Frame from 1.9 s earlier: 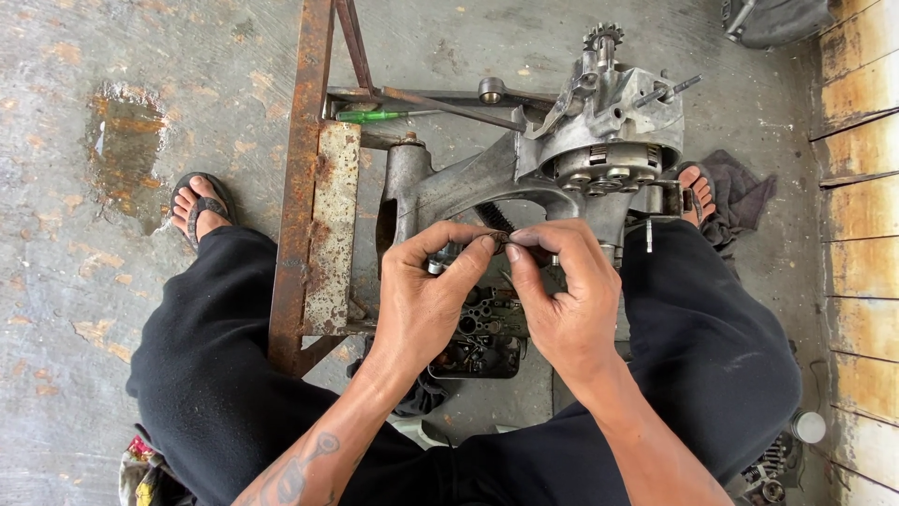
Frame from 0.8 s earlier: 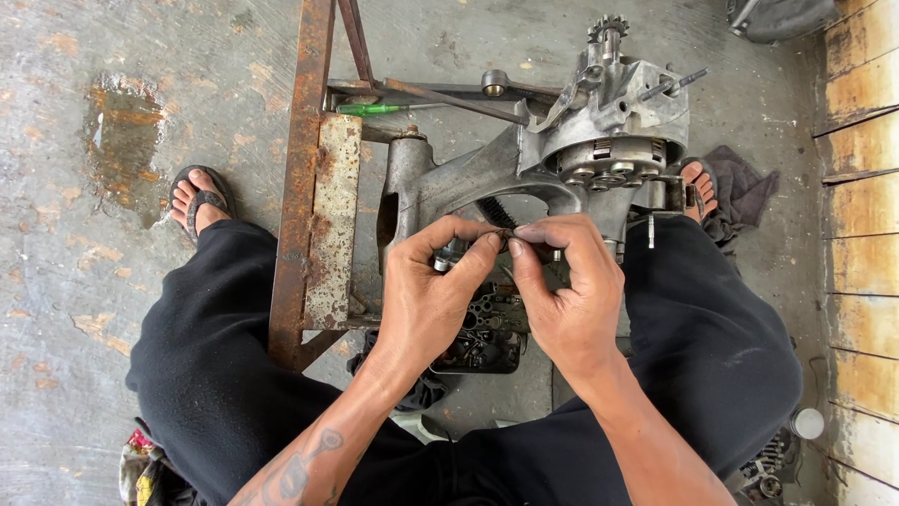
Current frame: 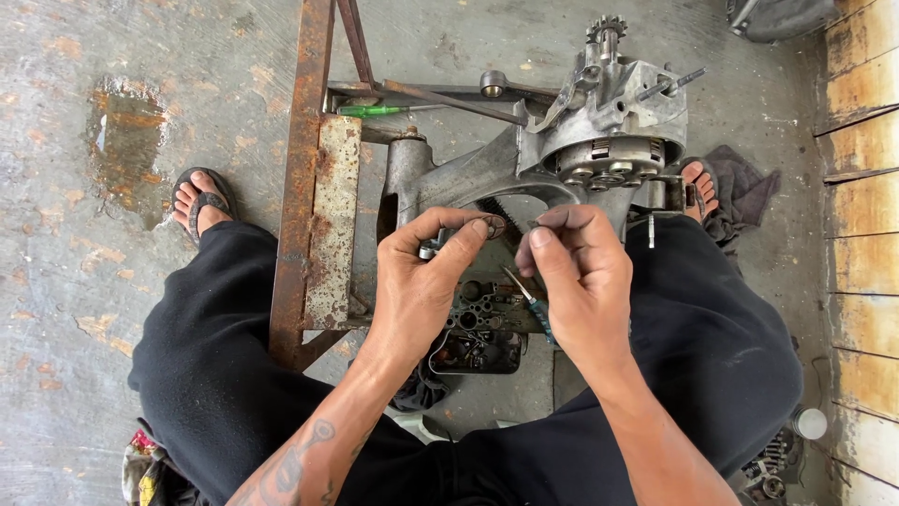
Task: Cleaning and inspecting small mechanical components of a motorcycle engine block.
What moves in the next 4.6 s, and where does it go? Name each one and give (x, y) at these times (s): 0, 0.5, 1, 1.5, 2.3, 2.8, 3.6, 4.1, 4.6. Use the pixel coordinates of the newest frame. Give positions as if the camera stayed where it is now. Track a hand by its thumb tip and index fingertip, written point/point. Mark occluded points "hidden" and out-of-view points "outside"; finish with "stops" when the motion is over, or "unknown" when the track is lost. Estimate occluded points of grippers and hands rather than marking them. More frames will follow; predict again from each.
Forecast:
small round metal washer: (493, 225) (527, 238) (512, 229) (497, 232) (498, 231) (495, 228) stops
chunky steel engine fitting: (433, 246) (472, 247) (456, 251) (440, 250) (446, 256) (439, 249) stops
left hand: (478, 232)/(491, 229) (507, 253)/(519, 234) (503, 245)/(511, 238) (484, 233)/(494, 239) (484, 239)/(493, 236) (476, 223)/(491, 224) (485, 230)/(496, 234) (473, 227)/(485, 232) (476, 230)/(486, 235)
right hand: (537, 235)/(537, 231) (537, 229)/(534, 227) (524, 238)/(533, 230) (509, 238)/(518, 238) (510, 232)/(508, 229) (506, 244)/(506, 242) (502, 243)/(507, 238) stops

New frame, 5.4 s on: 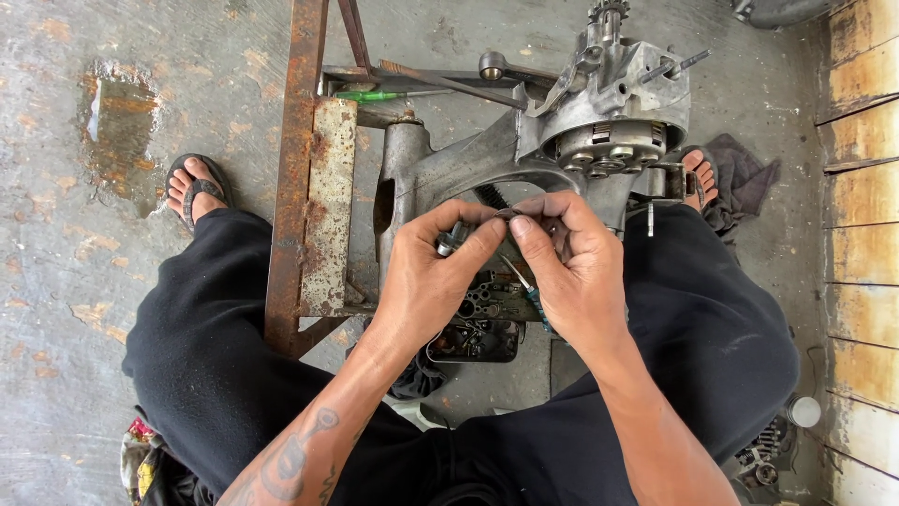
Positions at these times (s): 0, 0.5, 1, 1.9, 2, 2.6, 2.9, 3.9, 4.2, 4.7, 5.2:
small round metal washer: (507, 215) (498, 215) (496, 210) (502, 212) (499, 213) (495, 209) (487, 204) (492, 214) stops
chunky steel engine fitting: (451, 238) (439, 231) (433, 231) (439, 232) (437, 231) (432, 228) (427, 225) (437, 229) stops
left hand: (498, 230)/(503, 231) (482, 223)/(491, 223) (472, 215)/(484, 216) (482, 213)/(494, 227) (478, 213)/(489, 227) (472, 208)/(484, 222) (465, 204)/(480, 218) (472, 214)/(484, 213) stops
right hand: (517, 224)/(518, 217) (514, 224)/(520, 214) (509, 215)/(512, 211) (503, 220)/(506, 205) (502, 225)/(510, 209) (516, 213)/(527, 189) (521, 212)/(524, 178) (515, 207)/(511, 198) (519, 214)/(510, 181) (511, 211)/(499, 188) (518, 218)/(515, 215)

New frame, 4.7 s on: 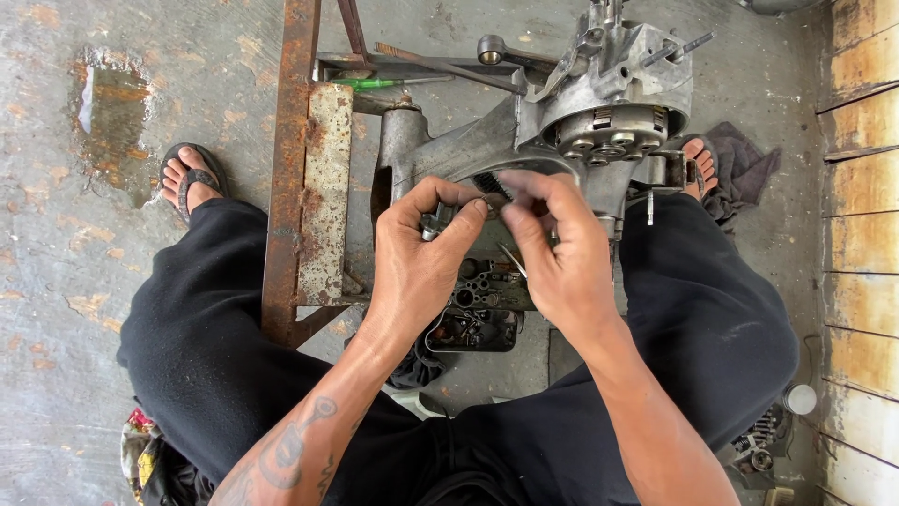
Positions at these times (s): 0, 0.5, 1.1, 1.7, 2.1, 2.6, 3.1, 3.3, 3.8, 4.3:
right hand: (510, 201)/(498, 178) (517, 208)/(514, 205) (504, 216)/(509, 209) (500, 214)/(505, 205) (499, 216)/(494, 217) (497, 219)/(495, 212) (492, 224)/(489, 218) (507, 217)/(507, 210) (498, 217)/(494, 208) (502, 214)/(501, 207)

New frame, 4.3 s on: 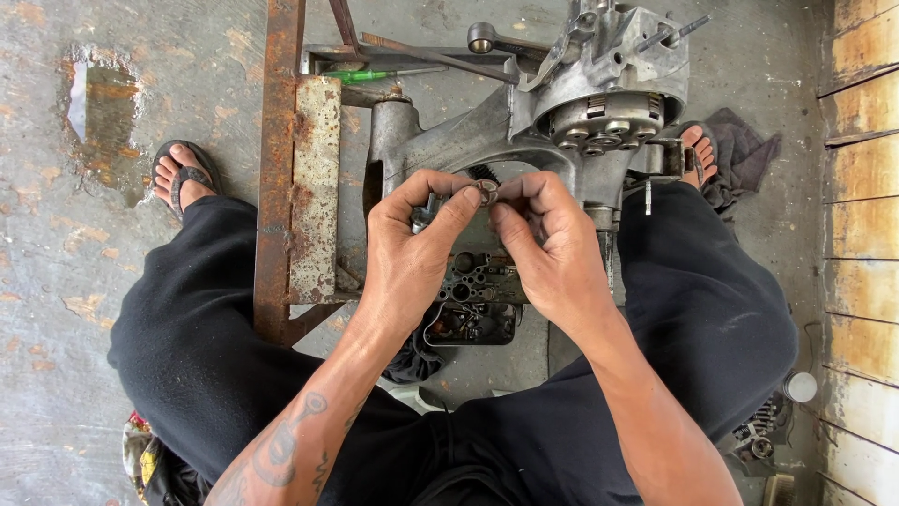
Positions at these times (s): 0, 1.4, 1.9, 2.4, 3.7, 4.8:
chunky steel engine fitting: (424, 212) (426, 212) (435, 221) (438, 223) stops
right hand: (495, 208)/(493, 201) (487, 222)/(480, 228) (501, 208)/(498, 209) (506, 202)/(496, 211) (501, 202)/(496, 222) (499, 201)/(494, 221)

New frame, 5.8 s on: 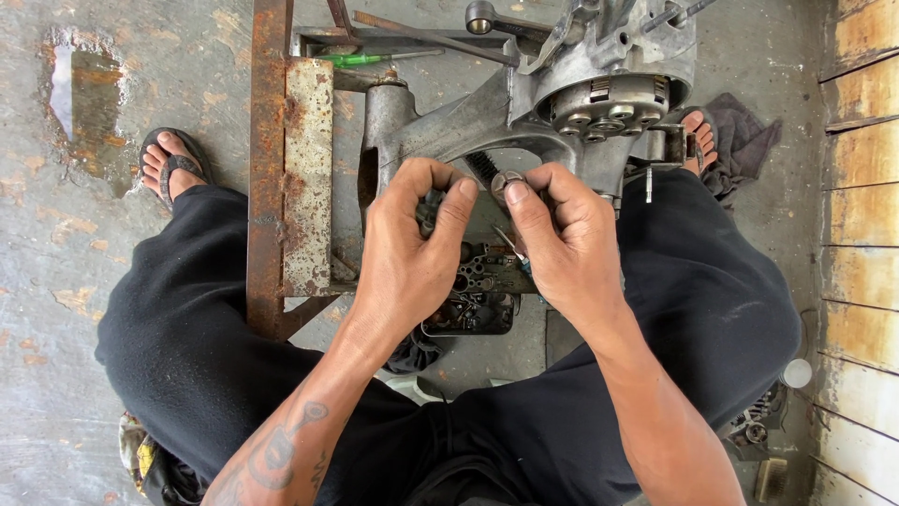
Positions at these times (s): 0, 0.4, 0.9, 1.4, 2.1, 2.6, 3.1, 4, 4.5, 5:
small round metal washer: (507, 186) (495, 191) (494, 189) stops
left hand: (463, 180)/(471, 201) (479, 178)/(487, 201) (472, 180)/(490, 194) (466, 191)/(470, 144) (468, 191)/(483, 187) stops
right hand: (513, 189)/(504, 213) (492, 198)/(482, 222) (495, 196)/(487, 216) stops

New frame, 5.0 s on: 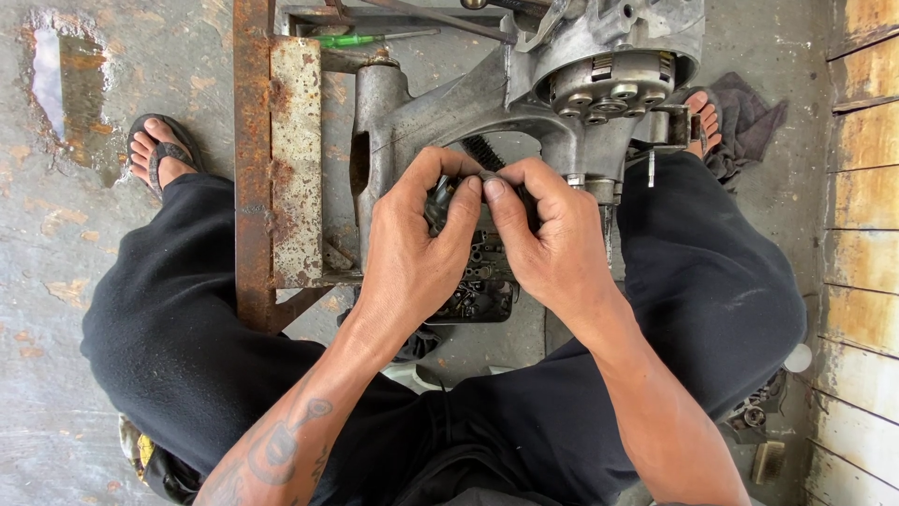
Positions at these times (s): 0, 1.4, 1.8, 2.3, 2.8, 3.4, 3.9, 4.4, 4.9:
left hand: (464, 183)/(483, 178) (486, 196)/(486, 190) (478, 194)/(482, 186) (475, 188)/(478, 183) (467, 180)/(470, 169) stops
right hand: (493, 182)/(484, 201) (500, 176)/(486, 151) (487, 187)/(490, 153) (513, 175)/(512, 169) (496, 185)/(500, 169) (504, 183)/(516, 166) (502, 176)/(514, 170) (503, 176)/(513, 171) (511, 175)/(515, 166)

